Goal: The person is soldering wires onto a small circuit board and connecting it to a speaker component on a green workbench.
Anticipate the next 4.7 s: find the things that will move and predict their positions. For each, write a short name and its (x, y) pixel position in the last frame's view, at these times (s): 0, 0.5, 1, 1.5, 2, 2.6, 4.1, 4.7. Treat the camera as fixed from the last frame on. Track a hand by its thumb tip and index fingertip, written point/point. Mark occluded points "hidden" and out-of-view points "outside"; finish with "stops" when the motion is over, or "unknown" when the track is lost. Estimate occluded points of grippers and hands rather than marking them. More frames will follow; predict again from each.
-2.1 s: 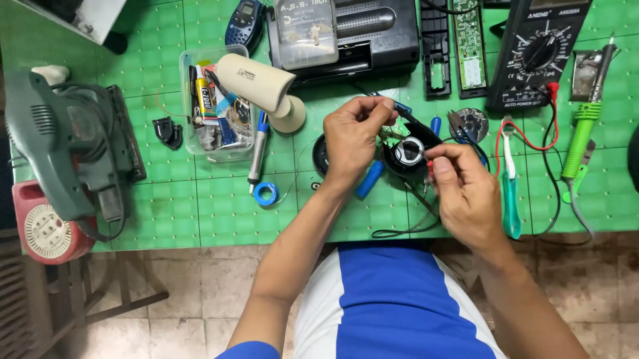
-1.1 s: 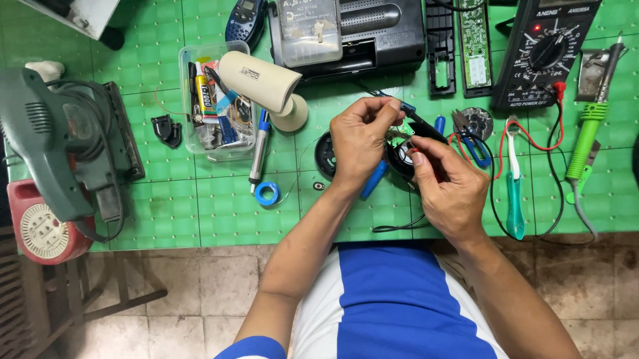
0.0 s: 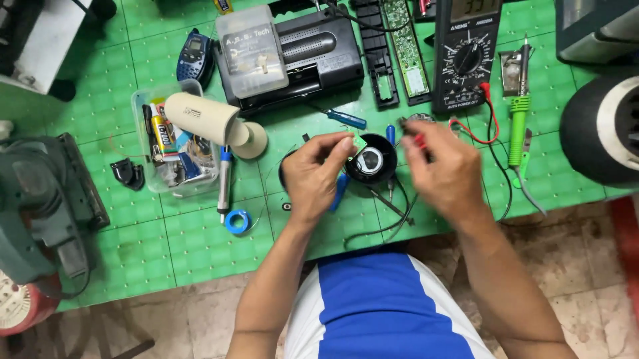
red multimeter probe: (420, 143) (417, 108) (439, 116) stops
black multimeter probe: (409, 130) (409, 129) (402, 109) stops
small thin wire lead: hidden hidden hidden hidden hidden hidden (413, 206) (406, 222)
left hand: (351, 140)/(349, 133) (316, 187)/(316, 181) (319, 191)/(319, 188) (318, 190)/(319, 188) (321, 191)/(321, 187) (335, 192)/(337, 189) (390, 218)/(361, 185) (401, 224)/(401, 221)
right hand: (406, 139)/(405, 125) (414, 116)/(418, 100) (465, 60)/(487, 56) (466, 64)/(478, 56) (466, 67)/(473, 55) (444, 150)/(444, 143) (419, 198)/(417, 200) (411, 227)/(413, 223)

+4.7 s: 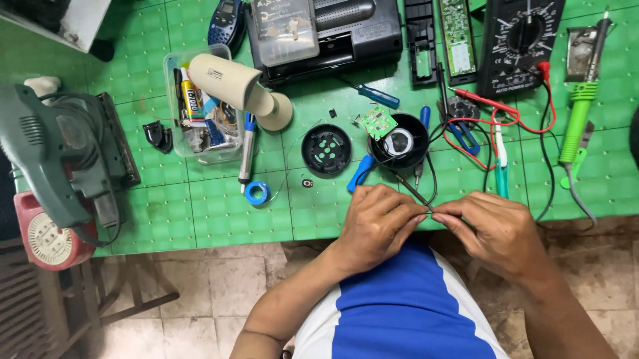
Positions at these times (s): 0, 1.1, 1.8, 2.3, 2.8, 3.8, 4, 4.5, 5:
green-handled soldering iron: (584, 93) (584, 93) (589, 92) (606, 105) (614, 104) (514, 171) (504, 172) (518, 183) (527, 198)
green utility knife: (577, 163) (577, 163) (577, 163) (577, 163) (577, 163) (577, 163) (594, 151) (592, 160) (635, 145)
small thin wire lead: (430, 211) (408, 197) (404, 185) (397, 189) (401, 188) hidden hidden hidden hidden
left hand: (425, 213)/(425, 210) (406, 198)/(404, 198) (399, 185)/(396, 185) (391, 189)/(387, 190) (394, 191)/(390, 192) (504, 205)/(496, 204) (493, 204)/(488, 205) (499, 216)/(494, 215) (495, 219)/(487, 222)
right hand: (435, 217)/(438, 213) (591, 120)/(606, 121) (572, 109)/(588, 115) (595, 121)/(603, 128) (612, 118)/(588, 138) (590, 172)/(595, 171) (574, 165)/(597, 165) (584, 176)/(593, 172) (633, 152)/(629, 147)

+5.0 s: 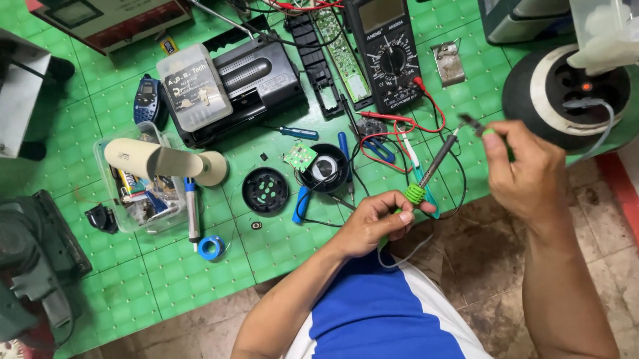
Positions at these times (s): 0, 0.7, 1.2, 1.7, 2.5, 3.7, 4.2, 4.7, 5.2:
green-handled soldering iron: (415, 193) (418, 192) (422, 194) (422, 191) (422, 191) (410, 184) (418, 188) (427, 187) (454, 169)
green utility knife: (481, 131) (496, 133) (497, 131) (506, 121) (484, 122) (485, 146) stops
left hand: (411, 215)/(408, 219) (418, 216)/(414, 218) (427, 220)/(422, 222) (421, 217)/(419, 218) (407, 208)/(404, 210) (406, 213)/(405, 212) (409, 222)/(410, 223) (407, 233)/(410, 232) (312, 209)/(316, 212)
right hand: (492, 134)/(490, 131) (508, 135)/(504, 132) (505, 132)/(501, 128) (511, 124)/(513, 122) (492, 127)/(487, 127) (424, 191)/(417, 192) (427, 197)/(432, 208) (429, 195)/(423, 184) (457, 177)/(445, 168)

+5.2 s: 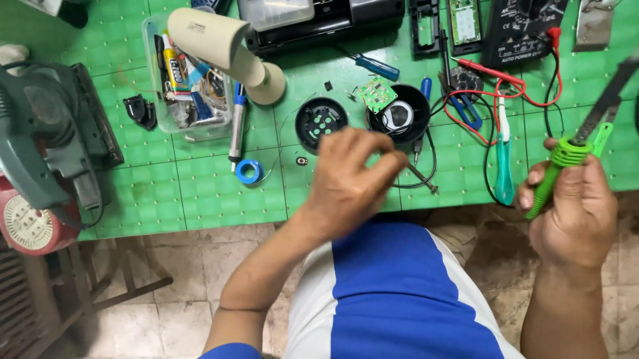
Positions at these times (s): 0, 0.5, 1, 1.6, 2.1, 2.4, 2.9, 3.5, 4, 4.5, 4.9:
green-handled soldering iron: (571, 153) (570, 158) (564, 158) (560, 161) (552, 165) (547, 167) (527, 162) (535, 163) (517, 168) (510, 168) (504, 167)
small thin wire lead: hidden hidden hidden hidden hidden (384, 187) hidden hidden (322, 177) stops
left hand: (395, 156)/(400, 160) (431, 135)/(435, 137) (422, 137)/(426, 134) (419, 147)/(419, 147) (396, 172)/(398, 173) (377, 190)/(376, 192) (278, 171)/(281, 171) (301, 139)/(298, 142) (317, 183)/(317, 185) (315, 183)/(314, 186) (318, 174)/(319, 173)
right hand: (574, 163)/(554, 149) (570, 167)/(546, 157) (564, 167)/(542, 158) (559, 169)/(540, 161) (550, 173)/(534, 166) (546, 174)/(532, 181) (527, 171)/(509, 157) (535, 173)/(520, 163) (515, 178)/(501, 171) (508, 177)/(496, 176) (501, 176)/(490, 170)

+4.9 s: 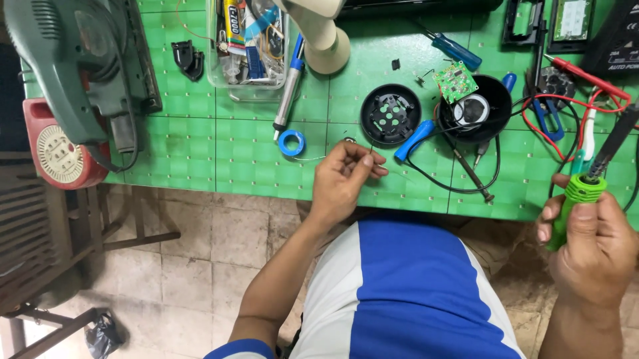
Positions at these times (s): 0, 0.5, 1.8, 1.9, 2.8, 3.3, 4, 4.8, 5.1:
green-handled soldering iron: (586, 188) (573, 190) (496, 217) (495, 216) (488, 216) stops
small thin wire lead: (375, 162) (375, 162) (410, 182) stops
left hand: (372, 158)/(372, 158) (373, 155)/(371, 156) (406, 190)/(402, 195) stops
right hand: (583, 198)/(565, 188) (570, 201)/(554, 200) (501, 229)/(510, 213) (498, 227)/(509, 212) (493, 225)/(502, 211) stops

